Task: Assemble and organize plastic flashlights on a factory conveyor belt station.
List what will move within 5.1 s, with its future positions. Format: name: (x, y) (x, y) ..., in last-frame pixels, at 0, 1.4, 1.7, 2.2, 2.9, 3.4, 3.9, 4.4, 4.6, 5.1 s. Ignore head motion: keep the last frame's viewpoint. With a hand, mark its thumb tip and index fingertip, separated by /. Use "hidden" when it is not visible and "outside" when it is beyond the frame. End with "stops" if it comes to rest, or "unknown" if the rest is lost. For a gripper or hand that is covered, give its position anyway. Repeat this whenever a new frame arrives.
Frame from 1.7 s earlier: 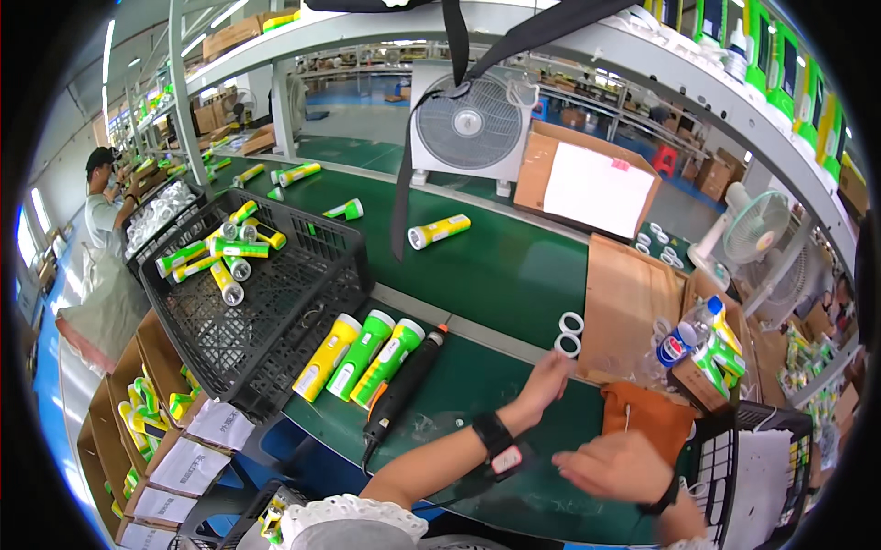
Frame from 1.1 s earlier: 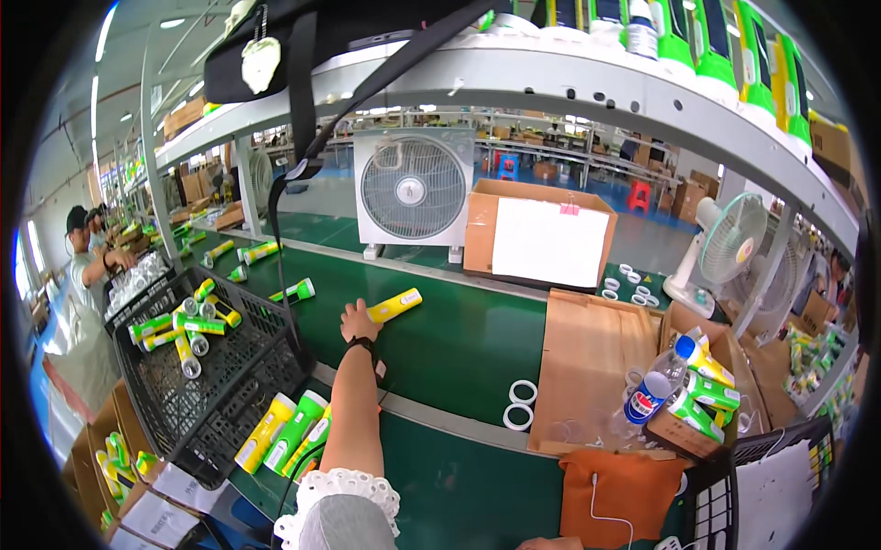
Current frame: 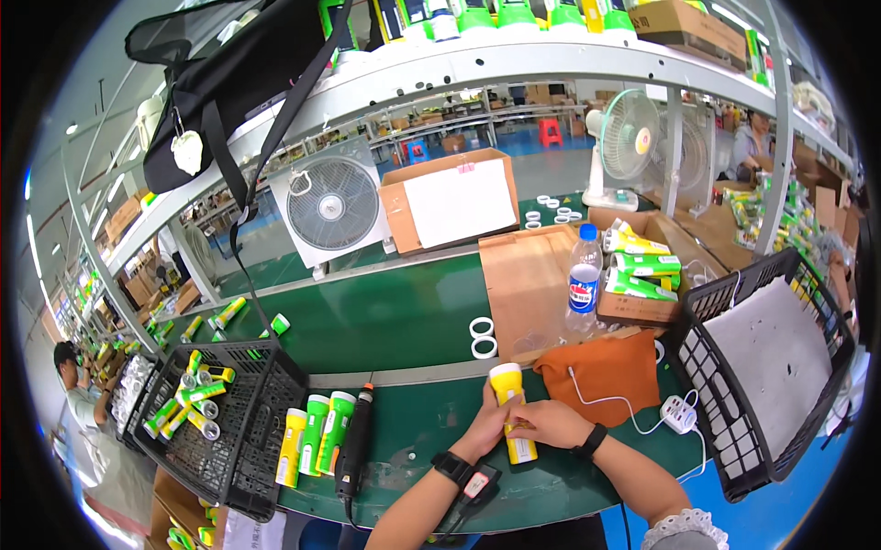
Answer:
yellow flashlight: (513, 411) (332, 473) (179, 534) (184, 532) hidden hidden hidden hidden hidden hidden
green and yellow solar flashlight: (202, 423) (202, 423) (202, 423) (202, 423) (204, 425) (248, 394) (494, 382) (498, 397) (500, 401) (492, 395)
left hand: (517, 393)/(509, 379) (384, 403)/(398, 393) (172, 528)/(174, 527) (163, 518)/(155, 516) (213, 438)/(204, 427) (230, 394)/(216, 368) (479, 364)/(496, 360) (493, 371)/(495, 377) (494, 373)/(496, 378) (478, 364)/(481, 368)
right hand: (513, 436)/(516, 422) (549, 395)/(542, 384) (551, 378)/(551, 379) (559, 369)/(562, 370) (533, 393)/(534, 393) (502, 413)/(503, 396) (505, 411)/(518, 396) (498, 436)/(506, 415) (496, 437)/(505, 420) (522, 452)/(522, 423)

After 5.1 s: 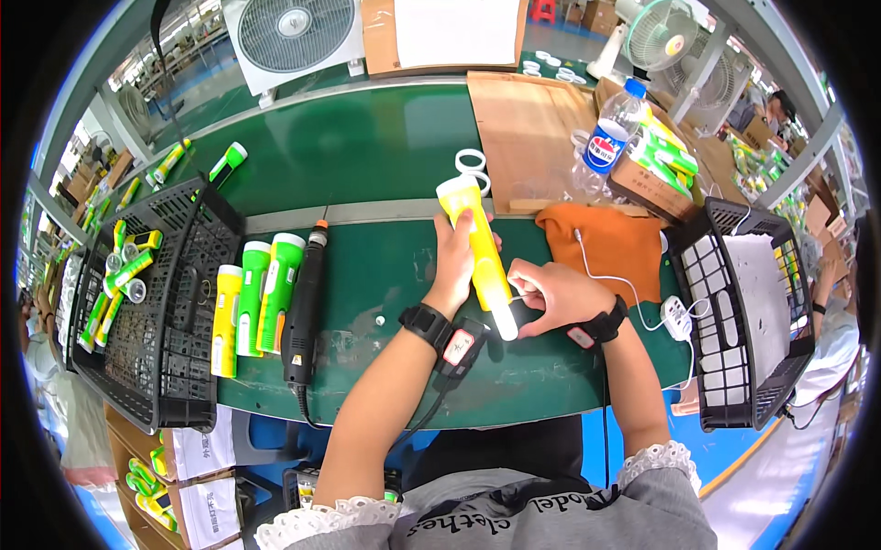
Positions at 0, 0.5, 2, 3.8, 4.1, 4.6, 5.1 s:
green and yellow solar flashlight: (478, 252) (496, 252) (511, 254) (499, 246) stops
white charging cable: (618, 279) (633, 295) (630, 289) (621, 287) stops
left hand: (470, 209)/(468, 215) (503, 229)/(506, 223) (531, 260)/(499, 203) (484, 224)/(507, 208) (484, 223)/(515, 213) (485, 223)/(511, 211) (489, 226)/(507, 206)
right hand: (520, 333)/(524, 294) (558, 235)/(574, 225) (544, 240)/(545, 233) (512, 270)/(514, 249) stops

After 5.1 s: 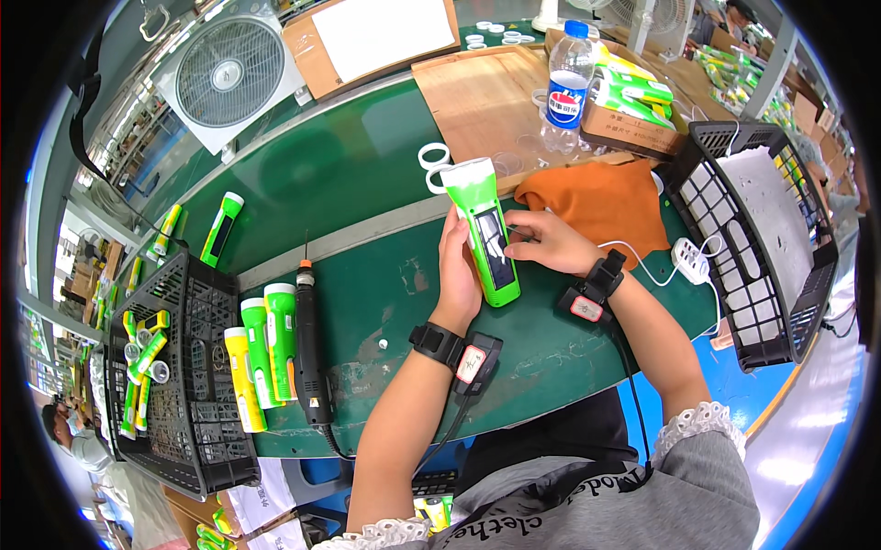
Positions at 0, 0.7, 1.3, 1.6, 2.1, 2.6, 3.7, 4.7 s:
green and yellow solar flashlight: (485, 234) (484, 239) (453, 243) (456, 242) (457, 204) (753, 134) (499, 243) (505, 250)
left hand: (460, 218)/(476, 191) (457, 221)/(491, 203) (425, 215)/(459, 204) (423, 219)/(459, 213) (442, 215)/(463, 202) (478, 221)/(493, 216) (499, 271)/(508, 207) (501, 276)/(525, 218)
right hand: (506, 255)/(495, 235) (502, 268)/(501, 242) (504, 280)/(503, 257) (502, 292)/(486, 257) (507, 252)/(515, 220) (755, 181)/(779, 178) (518, 311)/(545, 269) (517, 319)/(548, 270)

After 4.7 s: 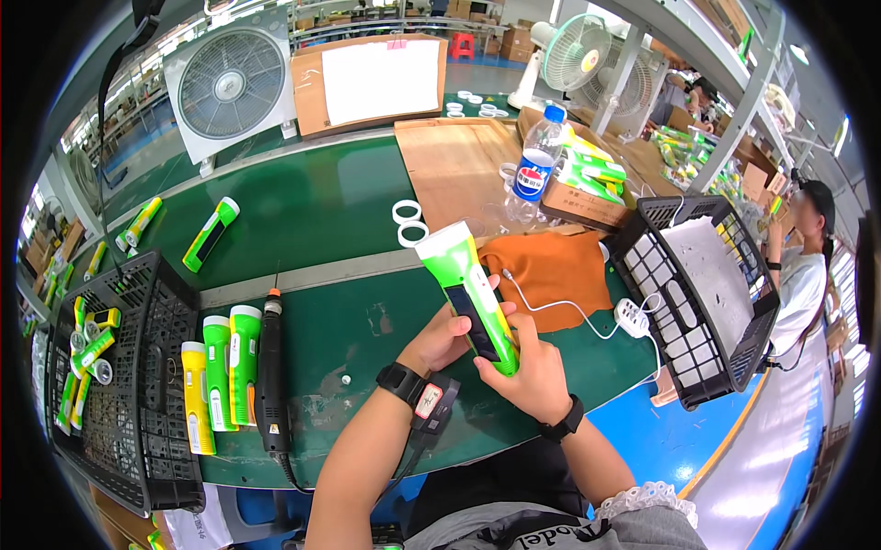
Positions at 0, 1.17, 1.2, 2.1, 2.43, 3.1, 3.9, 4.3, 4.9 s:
green and yellow solar flashlight: (471, 300) (469, 303) (469, 304) (476, 301) (721, 165) (738, 173) hidden hidden hidden
green and yellow solar flashlight: (211, 234) (211, 234) (211, 234) (211, 234) (211, 234) (211, 234) (217, 217) (286, 180) (477, 284)
left hand: (469, 321)/(487, 275) (450, 287)/(469, 267) (450, 288)/(469, 267) (442, 288)/(457, 275) (445, 280)/(458, 277) (445, 284)/(451, 280) (277, 198)/(273, 188) (280, 220)/(260, 214) (435, 277)/(436, 270)
right hand: (479, 361)/(508, 319) (487, 354)/(510, 332) (487, 354)/(509, 332) (497, 352)/(513, 324) (698, 226)/(722, 208) (732, 213)/(740, 217) (729, 332)/(724, 326) (611, 402)/(601, 394) (570, 188)/(565, 168)

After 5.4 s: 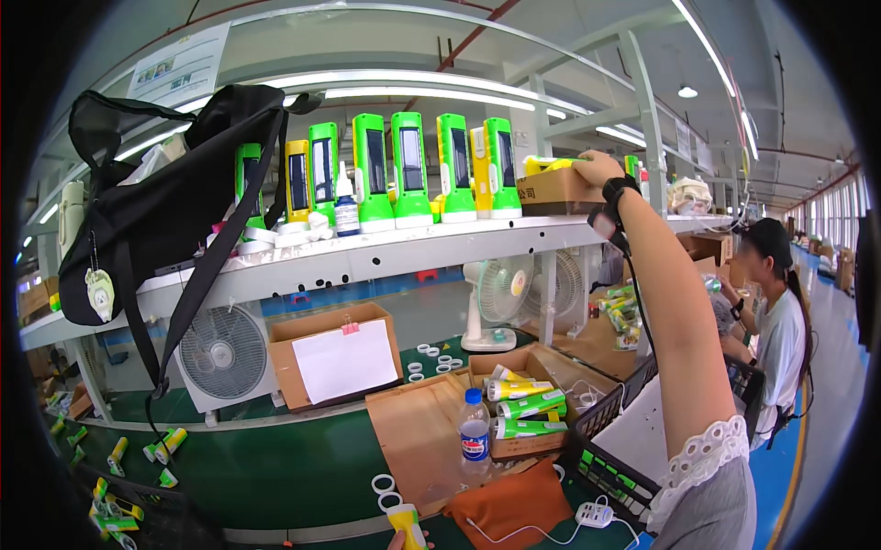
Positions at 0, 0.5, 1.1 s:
yellow solar flashlight with green trim: (553, 165) (600, 134) (517, 471)
right hand: (574, 164)/(579, 159) (624, 140)/(638, 136) (566, 492)/(554, 490)

